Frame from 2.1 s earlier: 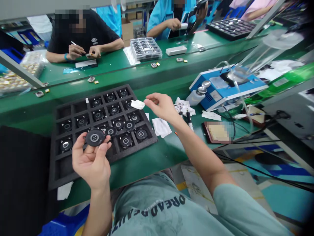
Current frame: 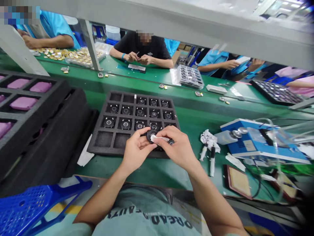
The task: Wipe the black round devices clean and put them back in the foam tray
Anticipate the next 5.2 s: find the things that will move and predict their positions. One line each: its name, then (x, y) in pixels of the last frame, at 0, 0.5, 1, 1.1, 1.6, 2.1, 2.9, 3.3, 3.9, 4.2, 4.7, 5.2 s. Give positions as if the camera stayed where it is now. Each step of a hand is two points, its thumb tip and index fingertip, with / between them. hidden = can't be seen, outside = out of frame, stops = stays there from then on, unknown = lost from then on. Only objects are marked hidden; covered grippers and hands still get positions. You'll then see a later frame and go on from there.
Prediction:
black round device: (152, 136) (155, 139) (152, 138) (155, 141) (156, 140) (153, 137) (157, 144) (159, 144) (160, 144) (154, 139) stops
small folded white wipe: (154, 138) (158, 140) (150, 138) (155, 138) (160, 141) (157, 132) (154, 136) (159, 138) (157, 138) (153, 145) (170, 137) (161, 140)
left hand: (160, 146)/(151, 130) (161, 149)/(155, 132) (161, 148)/(156, 132) (161, 148)/(155, 131) (161, 148)/(154, 133) (160, 146)/(149, 135) (160, 152)/(158, 137) (162, 154)/(162, 137) (162, 154)/(162, 137) (162, 151)/(155, 133) stops
right hand: (156, 139)/(156, 143) (157, 138)/(157, 142) (154, 138)/(153, 142) (156, 138)/(157, 143) (158, 139)/(159, 143) (158, 132)/(159, 137) (156, 135)/(155, 137) (156, 138)/(156, 139) (155, 138)/(154, 138) (155, 143)/(154, 144) (171, 137)/(172, 139) (161, 138)/(160, 140)

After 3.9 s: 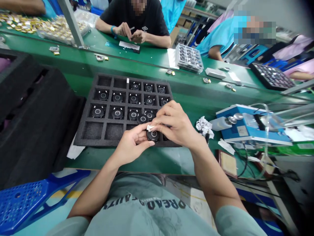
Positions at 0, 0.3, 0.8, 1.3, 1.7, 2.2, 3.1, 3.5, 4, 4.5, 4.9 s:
black round device: (153, 134) (147, 128) (149, 129) (150, 130) (149, 129) (148, 128) (151, 130) (151, 133) (154, 140) (155, 137) (153, 133)
small folded white wipe: (151, 128) (146, 135) (164, 126) (154, 130) (159, 126) (156, 127) (154, 125) (152, 125) (153, 135) (159, 139) (171, 128)
left hand: (156, 144)/(155, 126) (156, 141)/(149, 122) (156, 138)/(145, 121) (157, 140)/(146, 122) (155, 140)/(146, 121) (155, 137)/(144, 122) (152, 137)/(148, 123) (155, 141)/(152, 122) (157, 150)/(161, 132) (156, 149)/(159, 130) (157, 143)/(153, 126)
right hand: (148, 128)/(147, 128) (148, 133)/(147, 134) (166, 126)/(167, 128) (154, 127)/(154, 130) (161, 125)/(162, 127) (157, 127)/(157, 130) (156, 125)/(155, 128) (157, 124)/(152, 126) (158, 136)/(154, 140) (163, 139)/(158, 143) (168, 126)/(168, 126)

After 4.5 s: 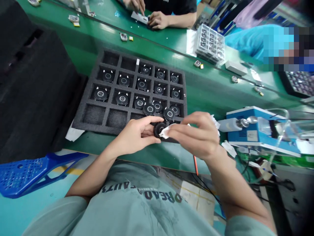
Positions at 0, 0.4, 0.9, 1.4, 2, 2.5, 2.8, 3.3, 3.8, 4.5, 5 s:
black round device: (160, 130) (159, 125) (157, 124) (154, 122) (156, 121) (154, 120) (154, 119) (151, 114) (154, 112) (156, 111) (143, 114)
small folded white wipe: (165, 132) (180, 122) (162, 126) (155, 124) (184, 113) (159, 117) (180, 104) (209, 117) (219, 136) (237, 154) (203, 147)
left hand: (160, 142)/(166, 122) (161, 137)/(160, 117) (162, 137)/(158, 117) (161, 136)/(155, 115) (160, 134)/(151, 113) (161, 132)/(151, 113) (160, 131)/(151, 111) (160, 125)/(145, 104) (161, 126)/(148, 103) (167, 124)/(148, 99) (156, 121)/(134, 103)
right hand: (169, 133)/(163, 137) (178, 119)/(177, 120) (163, 122)/(163, 127) (158, 124)/(159, 130) (187, 111)/(187, 116) (162, 115)/(160, 119) (182, 102)/(181, 104) (216, 115)/(204, 116) (219, 136)/(219, 142) (243, 157)/(234, 152) (204, 148)/(205, 149)

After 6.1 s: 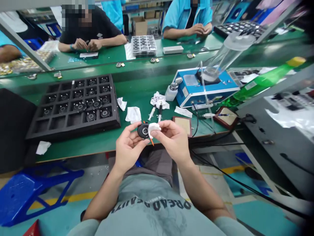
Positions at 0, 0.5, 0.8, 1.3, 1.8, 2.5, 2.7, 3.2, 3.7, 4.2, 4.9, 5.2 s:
black round device: (144, 130) (153, 131) (156, 134) (146, 131) (142, 128) (135, 127) (133, 126) (129, 128) (124, 130) (119, 125) (85, 95) (79, 107)
small folded white wipe: (154, 128) (160, 125) (157, 124) (154, 129) (165, 120) (147, 132) (146, 130) (138, 139) (133, 137) (159, 107) (172, 88) (169, 91)
left hand: (151, 140)/(141, 123) (159, 139)/(150, 125) (162, 141)/(154, 125) (154, 140)/(143, 126) (147, 134)/(136, 123) (145, 134)/(133, 122) (141, 131)/(131, 122) (137, 134)/(127, 124) (133, 138)/(121, 125) (125, 131)/(115, 120) (92, 102)/(82, 92) (83, 113)/(77, 103)
right hand: (150, 132)/(154, 128) (159, 126)/(161, 128) (157, 124)/(158, 127) (155, 130)/(156, 132) (166, 118)/(167, 120) (147, 128)/(148, 130) (148, 130)/(149, 132) (141, 144)/(137, 146) (134, 137)/(138, 137) (157, 106)/(157, 105) (172, 87)/(173, 87) (166, 88)/(172, 91)

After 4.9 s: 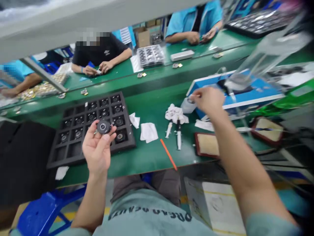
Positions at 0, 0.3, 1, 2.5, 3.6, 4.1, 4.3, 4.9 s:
black round device: (104, 127) (98, 136) (121, 138) (122, 140) (126, 139) (124, 138) (126, 138) (127, 138)
small folded white wipe: (191, 99) (190, 104) (121, 141) (119, 140) (124, 135) (122, 136) (135, 131) (130, 133)
left hand: (112, 134)/(101, 123) (102, 144)/(95, 130) (123, 147)/(121, 131) (128, 148)/(126, 133) (129, 147)/(126, 132) stops
right hand: (192, 98)/(193, 97) (186, 100)/(193, 104) (122, 142)/(120, 144) (123, 137)/(122, 140) (124, 135)/(123, 138) (122, 135)/(122, 135) (134, 132)/(135, 134) (132, 132)/(132, 134)

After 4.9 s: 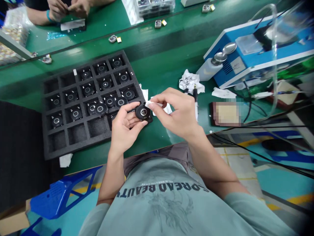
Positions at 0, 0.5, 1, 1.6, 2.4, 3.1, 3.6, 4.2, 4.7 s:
small folded white wipe: (149, 104) (155, 113) (144, 114) (147, 112) (151, 110) (144, 116) (158, 113) (161, 112) (137, 119)
left hand: (150, 122)/(139, 105) (148, 120)/(134, 103) (149, 120)/(135, 104) (150, 121)/(136, 106) (150, 125)/(140, 107) (151, 128)/(146, 108) (149, 127)/(140, 109) (150, 127)/(137, 110) (151, 126)/(140, 109)
right hand: (151, 103)/(150, 106) (158, 114)/(157, 117) (148, 113)/(148, 116) (150, 113)/(149, 116) (154, 108)/(154, 112) (148, 111)/(143, 115) (162, 112)/(159, 118) (162, 112)/(160, 115) (139, 114)/(138, 118)

